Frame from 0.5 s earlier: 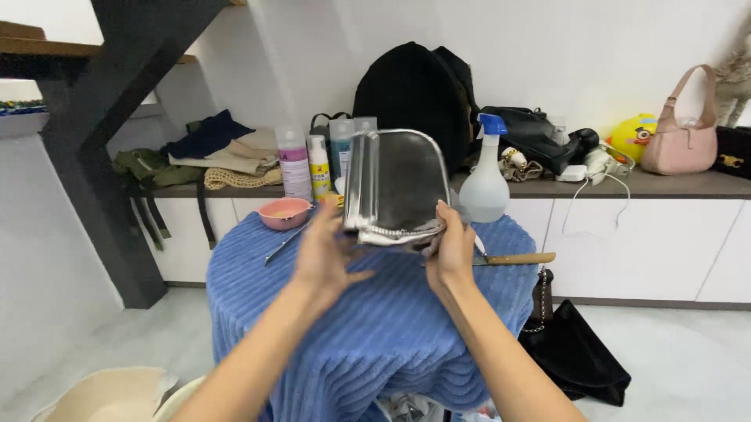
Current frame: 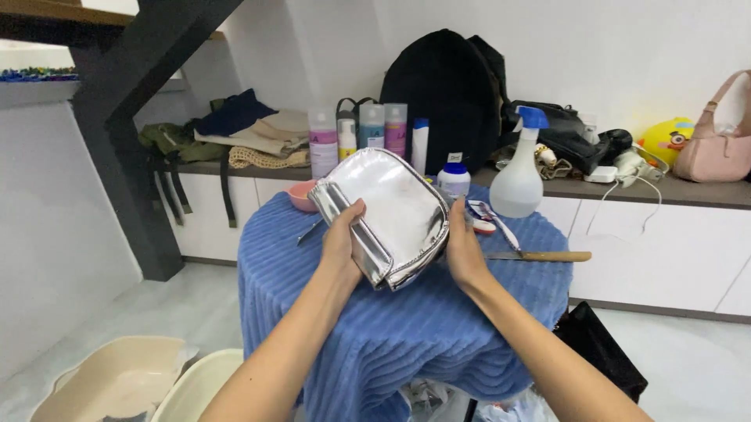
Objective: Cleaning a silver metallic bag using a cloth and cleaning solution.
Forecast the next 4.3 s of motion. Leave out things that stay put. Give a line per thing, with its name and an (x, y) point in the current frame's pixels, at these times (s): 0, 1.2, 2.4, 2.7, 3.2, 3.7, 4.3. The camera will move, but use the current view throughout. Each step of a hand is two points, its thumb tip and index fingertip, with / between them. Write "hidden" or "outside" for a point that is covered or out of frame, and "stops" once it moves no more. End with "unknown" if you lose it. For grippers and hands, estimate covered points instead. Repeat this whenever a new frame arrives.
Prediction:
silver metallic bag: (381, 217) (320, 203) (383, 215) (394, 231) (385, 239) (389, 240) (397, 245)
grey and pink cloth: hidden (385, 240) (496, 243) (459, 270) (452, 279) (452, 287) (483, 260)
left hand: (369, 197)/(368, 206) (300, 203)/(316, 206) (354, 196)/(350, 197) (370, 210)/(369, 213) (366, 217)/(360, 219) (373, 222)/(372, 229) (380, 224)/(379, 229)
right hand: (452, 183)/(440, 192) (365, 272)/(358, 244) (519, 226)/(483, 225) (466, 262)/(444, 250) (442, 291)/(436, 254) (447, 285)/(445, 274) (482, 239)/(474, 233)

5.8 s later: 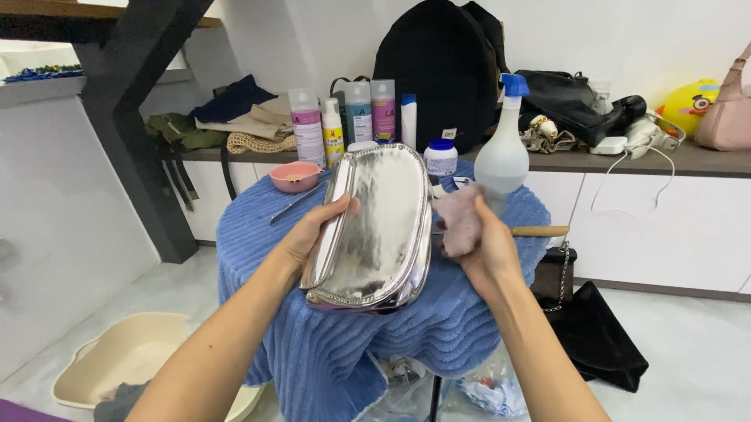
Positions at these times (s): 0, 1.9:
silver metallic bag: (370, 227) (382, 241)
grey and pink cloth: (459, 219) (188, 301)
left hand: (355, 194)/(361, 208) (195, 345)/(203, 282)
right hand: (475, 194)/(465, 202) (225, 293)/(217, 284)

